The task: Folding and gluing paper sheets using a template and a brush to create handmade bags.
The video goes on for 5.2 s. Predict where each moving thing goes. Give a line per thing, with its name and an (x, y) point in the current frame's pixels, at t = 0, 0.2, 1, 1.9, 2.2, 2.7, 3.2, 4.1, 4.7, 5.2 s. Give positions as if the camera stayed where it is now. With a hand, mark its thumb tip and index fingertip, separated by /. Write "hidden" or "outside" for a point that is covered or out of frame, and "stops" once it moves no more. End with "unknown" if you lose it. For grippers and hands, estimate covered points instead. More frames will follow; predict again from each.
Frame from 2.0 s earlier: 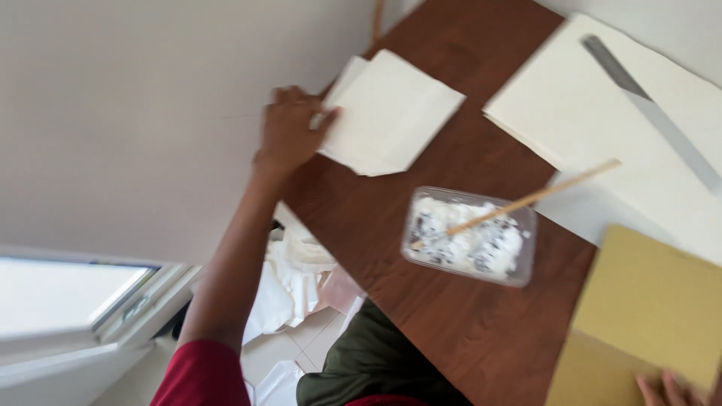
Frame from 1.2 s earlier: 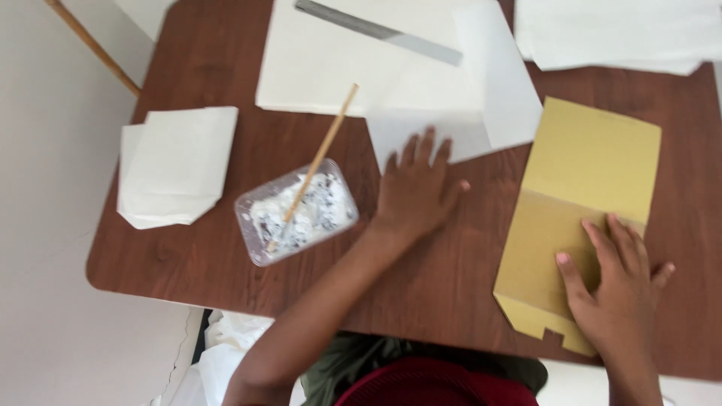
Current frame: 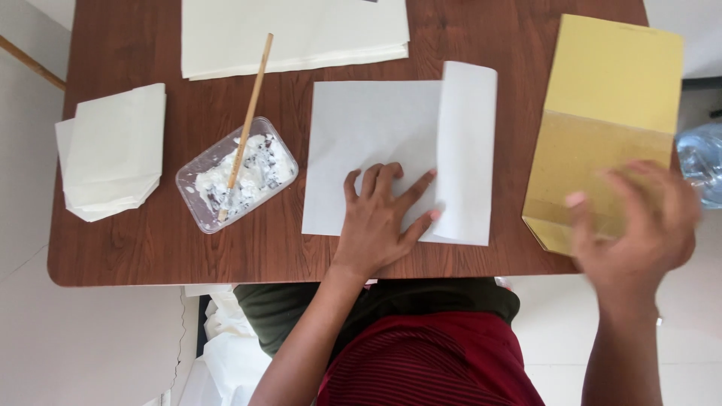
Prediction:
white paper sheet: (400, 158) (403, 157) (422, 158) (417, 167) (427, 168) (423, 183) (405, 172) (433, 177) stops
yellow cardboard template: (604, 138) (609, 134) (609, 134) (713, 151) outside (469, 60) (464, 75) (423, 91) (425, 86) (430, 96)
left hand: (433, 211)/(429, 171) (416, 203)/(431, 168) (446, 201)/(476, 158) (466, 220)/(466, 152) (466, 208)/(469, 159) (422, 172)/(420, 121) (380, 206)/(359, 155) (372, 215)/(350, 164) (377, 222)/(350, 167) (377, 220)/(350, 165)
right hand: (573, 196)/(601, 178) (442, 255)/(468, 195) (516, 221)/(531, 189) outside outside (544, 119)/(557, 100) (542, 149)/(533, 136) (454, 219)/(444, 167) (467, 190)/(449, 160) (452, 222)/(451, 169)

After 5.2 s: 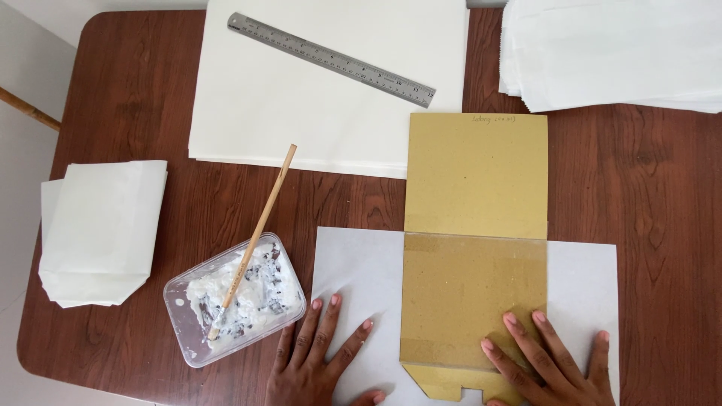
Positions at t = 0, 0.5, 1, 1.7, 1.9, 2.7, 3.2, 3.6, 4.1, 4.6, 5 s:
white paper sheet: (465, 325) (465, 325) (460, 326) (469, 334) (469, 341) (481, 342) (504, 353) (495, 335) (489, 333) (492, 339) (490, 339)
yellow cardboard template: (476, 254) (474, 253) (474, 254) (474, 252) (477, 251) (481, 255) (485, 255) (479, 218) stops
left hand: (391, 391)/(368, 318) (388, 389)/(367, 318) outside/(313, 347) outside/(333, 385) outside/(291, 386) outside/(367, 359) outside/(432, 391) outside/(504, 392) outside/(506, 397) (470, 390)/(505, 373) outside/(499, 296)
right hand: (479, 402)/(487, 339) (482, 399)/(485, 340) (485, 404)/(485, 346) outside/(487, 351) outside/(487, 349) outside/(503, 350) outside/(517, 353) (525, 402)/(518, 353) (531, 398)/(517, 350) stops

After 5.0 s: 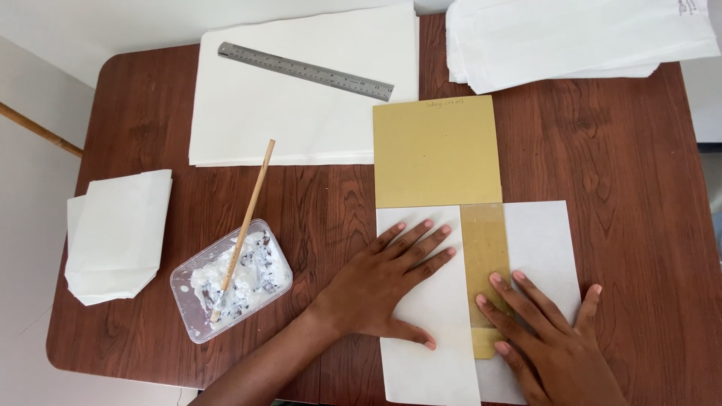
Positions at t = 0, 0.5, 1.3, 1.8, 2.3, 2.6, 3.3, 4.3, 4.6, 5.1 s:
left hand: (437, 349)/(454, 248) (441, 349)/(457, 243) (440, 287)/(455, 245) (447, 284)/(460, 217) (440, 281)/(456, 217) (445, 288)/(454, 215) (445, 287)/(455, 213) (443, 247)/(457, 194) (444, 248)/(463, 202) (439, 249)/(459, 201)
right hand: (500, 343)/(481, 300) (501, 341)/(479, 300) (504, 342)/(480, 300) (518, 353)/(503, 283) outside/(363, 320) outside/(378, 350) outside/(360, 345) outside/(366, 405) (405, 367)/(372, 314) outside/(363, 332)

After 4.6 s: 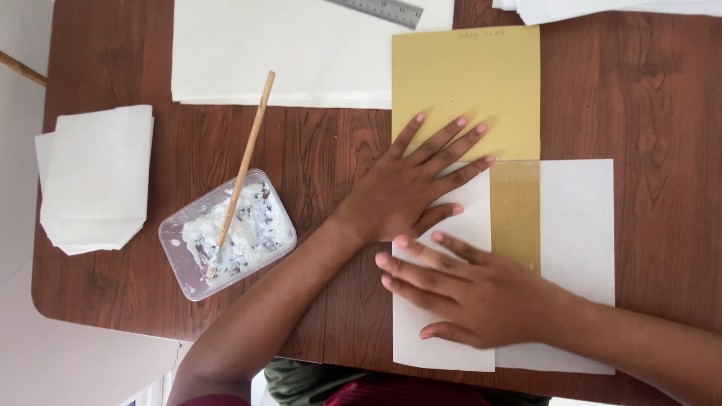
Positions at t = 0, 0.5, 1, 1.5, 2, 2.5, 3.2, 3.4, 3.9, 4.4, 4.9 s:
white paper sheet: (491, 262) (482, 262) (485, 259) (490, 258) (493, 269) (485, 264) (492, 268) (494, 275) (490, 276) (494, 267) (499, 268)
left hand: (468, 211)/(495, 158) (464, 211)/(491, 157) (467, 208)/(491, 151) (467, 210)/(496, 161) (464, 209)/(494, 165) (466, 207)/(494, 163) (433, 180)/(462, 173) (430, 179)/(461, 175) (443, 196)/(463, 174) (487, 262)/(463, 168) (489, 261)/(478, 172)
right hand: (419, 338)/(384, 281) (429, 405)/(373, 298) (420, 384)/(373, 366) (437, 360)/(395, 309) (436, 355)/(392, 253) (440, 375)/(379, 349) (433, 354)/(394, 325) (444, 303)/(417, 251) outside/(380, 361) (418, 378)/(377, 376) (539, 235)/(536, 212)

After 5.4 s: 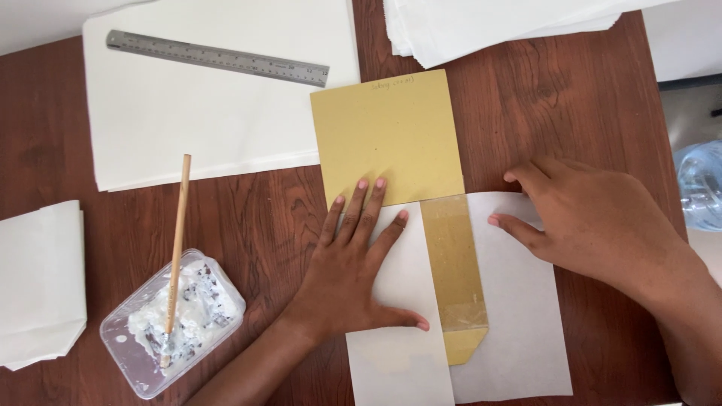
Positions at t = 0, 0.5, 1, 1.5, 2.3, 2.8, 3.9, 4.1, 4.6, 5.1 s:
white paper sheet: (442, 302) (447, 304) (416, 308) (416, 308) (416, 312) (412, 313) (407, 323) (405, 318) (403, 319) (397, 321)
left hand: (429, 331)/(407, 209) (429, 330)/(409, 211) (429, 330)/(409, 212) (425, 303)/(396, 213) (406, 279)/(407, 220) (413, 305)/(391, 220) (410, 317)/(399, 219) stops
right hand: (501, 218)/(523, 192) (495, 225)/(502, 188) (432, 239)/(423, 204) (433, 229)/(437, 195) (430, 216)/(443, 182) (503, 403)/(524, 296) (486, 399)/(471, 389) (455, 404)/(439, 387) (488, 392)/(474, 383) (421, 401)/(415, 372)

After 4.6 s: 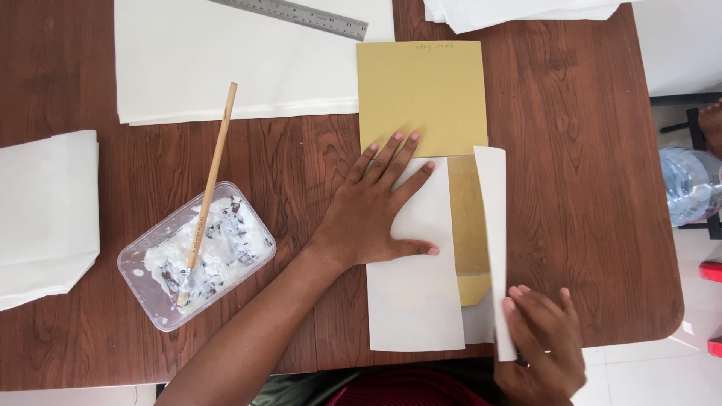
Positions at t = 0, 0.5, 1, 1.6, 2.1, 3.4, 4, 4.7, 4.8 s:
left hand: (439, 253)/(433, 161) (437, 254)/(430, 163) (437, 245)/(442, 166) (439, 246)/(442, 170) (443, 237)/(448, 170) (459, 227)/(454, 161) (456, 219)/(455, 156) stops
right hand: (513, 315)/(502, 306) (452, 324)/(447, 298) (441, 334)/(431, 303) (442, 367)/(433, 323) (486, 323)/(468, 296) (474, 350)/(467, 297) (429, 298)/(462, 213) (475, 397)/(463, 349) outside/(462, 353)

